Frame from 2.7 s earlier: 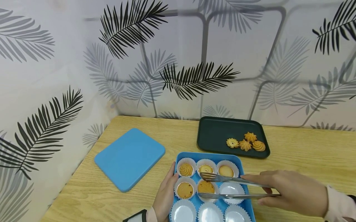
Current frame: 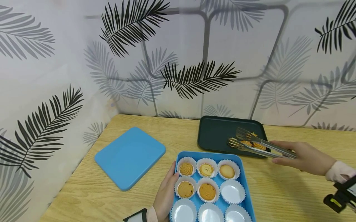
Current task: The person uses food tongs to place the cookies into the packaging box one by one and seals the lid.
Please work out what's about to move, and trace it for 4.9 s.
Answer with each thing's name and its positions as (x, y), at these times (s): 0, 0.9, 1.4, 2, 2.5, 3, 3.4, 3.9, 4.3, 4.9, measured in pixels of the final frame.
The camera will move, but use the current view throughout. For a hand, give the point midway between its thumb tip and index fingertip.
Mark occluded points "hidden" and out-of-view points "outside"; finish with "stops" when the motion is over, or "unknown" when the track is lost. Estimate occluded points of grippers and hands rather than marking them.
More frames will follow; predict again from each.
metal food tongs: (263, 147) (260, 145) (258, 144) (258, 142) (263, 149) (263, 165) (265, 175) (268, 185) stops
pale yellow flower-shaped cookie: (234, 142) (234, 142) (233, 140) (229, 136) (229, 142) (224, 160) (227, 171) (231, 184) (232, 189) (232, 189)
right hand: (263, 148) (260, 146) (258, 145) (260, 143) (265, 150) (265, 162) (269, 173) (272, 181) (270, 184) (266, 184)

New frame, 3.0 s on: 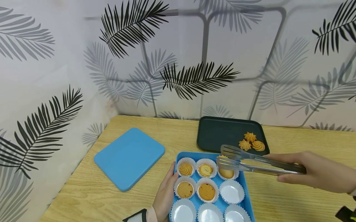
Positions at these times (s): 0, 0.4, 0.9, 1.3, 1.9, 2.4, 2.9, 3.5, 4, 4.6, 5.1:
metal food tongs: (261, 165) (264, 175) (266, 185) (267, 188) (266, 187) (266, 188) (269, 163) (271, 144) (271, 147) stops
pale yellow flower-shaped cookie: (223, 160) (227, 171) (230, 184) (231, 189) (231, 189) (230, 192) stops
right hand: (264, 162) (267, 173) (271, 180) (269, 184) (265, 184) (267, 183) (271, 161) (271, 144) (269, 146) (270, 148) (269, 150)

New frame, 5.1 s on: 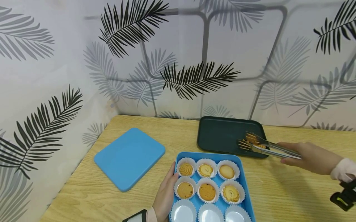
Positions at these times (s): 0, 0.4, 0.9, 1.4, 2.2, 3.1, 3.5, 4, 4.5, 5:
metal food tongs: (270, 148) (269, 148) (264, 144) (251, 149) (231, 176) (220, 208) (219, 209) (218, 209) (218, 210) (235, 184)
golden star-shaped cookie: (245, 144) (244, 143) (236, 138) (218, 142) (195, 171) (184, 207) (184, 209) (182, 210) (182, 214) (182, 214)
right hand: (270, 150) (269, 150) (264, 146) (252, 150) (235, 175) (225, 200) (222, 201) (220, 201) (221, 201) (238, 179)

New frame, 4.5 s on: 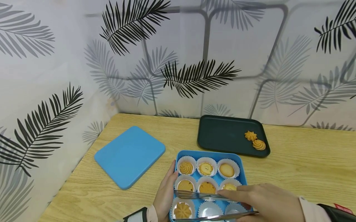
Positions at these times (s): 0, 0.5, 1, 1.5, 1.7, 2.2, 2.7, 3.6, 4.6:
metal food tongs: (218, 207) (235, 182) (256, 149) (272, 139) (276, 138) (277, 139) (277, 139) (274, 138) (254, 148)
golden star-shaped cookie: (251, 136) (251, 136) (251, 136) (251, 136) (251, 136) (251, 136) (251, 136) (248, 130) (218, 139)
right hand: (221, 199) (238, 177) (259, 150) (271, 140) (274, 140) (275, 141) (274, 142) (271, 138) (255, 148)

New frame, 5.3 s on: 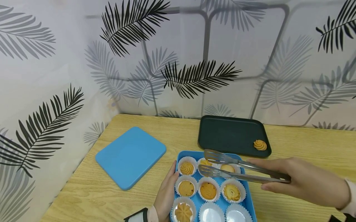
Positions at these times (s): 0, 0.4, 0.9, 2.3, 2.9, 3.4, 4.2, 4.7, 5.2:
metal food tongs: (246, 171) (247, 190) (249, 206) (247, 210) (259, 193) (274, 159) (288, 147) stops
golden star-shaped cookie: (206, 164) (207, 187) (210, 207) (208, 214) stops
right hand: (249, 169) (254, 187) (253, 199) (248, 203) (262, 185) (274, 157) (287, 147) (289, 149) (287, 150)

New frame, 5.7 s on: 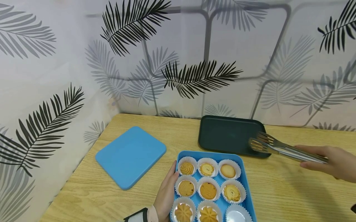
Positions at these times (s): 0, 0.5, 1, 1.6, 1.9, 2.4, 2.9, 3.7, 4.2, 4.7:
metal food tongs: (289, 151) (287, 156) (281, 175) (280, 196) (281, 206) (279, 211) (279, 212) (278, 212) (289, 181) (295, 147)
golden swirl cookie: (257, 144) (247, 148) (235, 170) (234, 193) (235, 205) (235, 212) (236, 214) (235, 218) stops
right hand: (288, 151) (286, 154) (280, 171) (281, 189) (282, 196) (279, 203) (279, 205) (277, 203) (287, 177) (293, 147)

